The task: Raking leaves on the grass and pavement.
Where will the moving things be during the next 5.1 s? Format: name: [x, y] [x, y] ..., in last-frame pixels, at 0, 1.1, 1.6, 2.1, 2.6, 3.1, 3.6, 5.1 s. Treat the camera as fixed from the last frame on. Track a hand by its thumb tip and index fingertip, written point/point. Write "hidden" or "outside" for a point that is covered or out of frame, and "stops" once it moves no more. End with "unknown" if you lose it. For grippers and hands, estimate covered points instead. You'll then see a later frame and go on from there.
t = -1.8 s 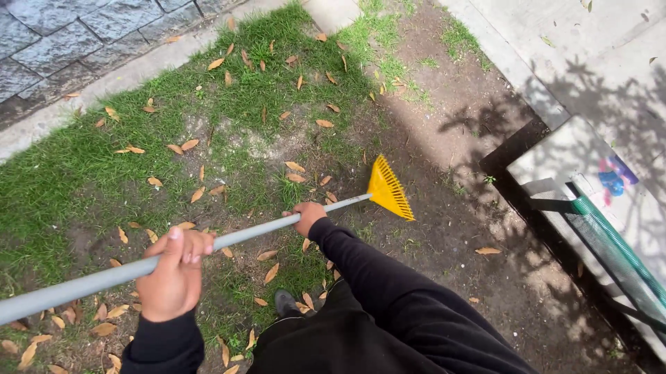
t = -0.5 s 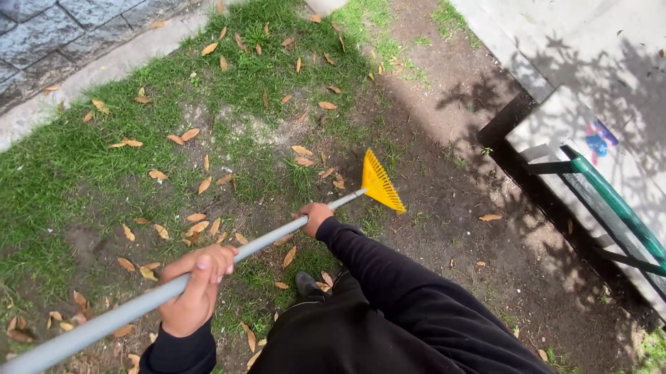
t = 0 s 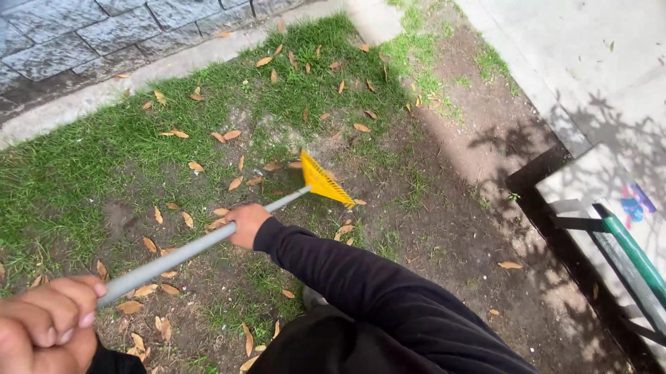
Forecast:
yellow leaf rake with gray handle: [212, 239] [299, 153] [275, 103] [330, 98] [408, 90] [413, 36] [442, 59] [339, 71]
left hand: [24, 326]/[47, 334] [191, 129]/[215, 162] [198, 49]/[210, 72] [294, 42]/[294, 68] [376, 27]/[374, 48] outside [445, 11]/[446, 25] [233, 45]/[231, 63]
right hand: [221, 234]/[226, 231] [298, 172]/[301, 167] [278, 126]/[282, 127] [333, 116]/[335, 119] [412, 112]/[414, 115] [393, 60]/[400, 75] [446, 86]/[459, 75] [335, 81]/[348, 94]

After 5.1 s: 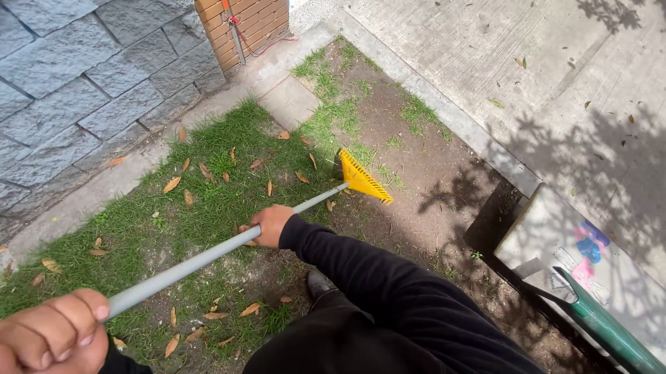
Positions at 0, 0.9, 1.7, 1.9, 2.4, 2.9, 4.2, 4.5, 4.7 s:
yellow leaf rake with gray handle: [235, 242] [221, 283] [252, 235] [243, 235] [258, 217] [199, 316] [163, 354] [179, 318] [165, 314]
left hand: [35, 344]/[46, 353] outside [104, 336]/[152, 342] [136, 318]/[175, 329] [165, 307]/[197, 313] unknown
right hand: [242, 232]/[263, 235] [243, 254]/[257, 249] [256, 217]/[279, 217] [248, 224]/[269, 214] [257, 200]/[277, 194] [210, 307]/[226, 290] [191, 316]/[198, 308] [204, 272]/[222, 265] [213, 271]/[216, 261]

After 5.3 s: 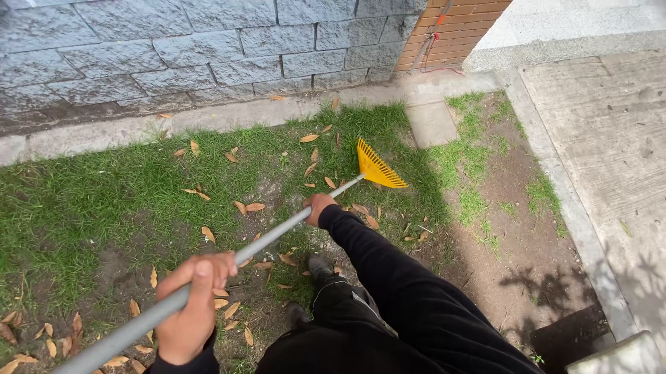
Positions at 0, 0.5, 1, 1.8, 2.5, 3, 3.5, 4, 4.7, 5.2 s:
yellow leaf rake with gray handle: [287, 224] [299, 179] [257, 197] [159, 195] [146, 195] [234, 145] [164, 189] [179, 181] [70, 277] [115, 181]
left hand: [194, 267]/[211, 286] [206, 209]/[227, 229] [117, 272]/[135, 297] outside outside [132, 138]/[151, 158] outside outside/[21, 241] outside outside
right hand: [295, 211]/[309, 213] [299, 176]/[312, 178] [254, 197]/[275, 199] [165, 198]/[194, 205] [175, 196]/[189, 199] [255, 144]/[271, 148] [172, 188]/[199, 194] [199, 185]/[213, 191] [96, 268]/[104, 267] [149, 178]/[167, 181]

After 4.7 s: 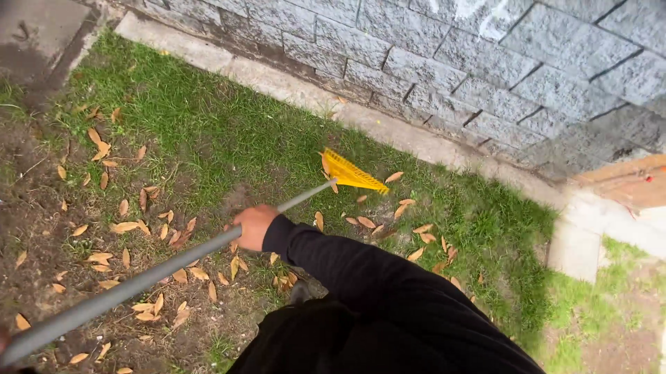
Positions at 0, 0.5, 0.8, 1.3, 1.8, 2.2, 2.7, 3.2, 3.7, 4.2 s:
yellow leaf rake with gray handle: [219, 242] [285, 181] [247, 186] [223, 216] [206, 260] [208, 275] [225, 340] [292, 286] [257, 339] [257, 320]
left hand: outside/[4, 373] [169, 203]/[193, 231] [100, 286]/[143, 311] outside outside outside outside outside outside outside
right hand: [237, 241]/[241, 239] [299, 167]/[311, 174] [259, 179]/[261, 178] [233, 207]/[247, 204] [227, 245]/[244, 241] [239, 239]/[243, 238] [243, 296]/[256, 299] [317, 243]/[323, 239] [283, 304]/[280, 300] [284, 282]/[296, 285]

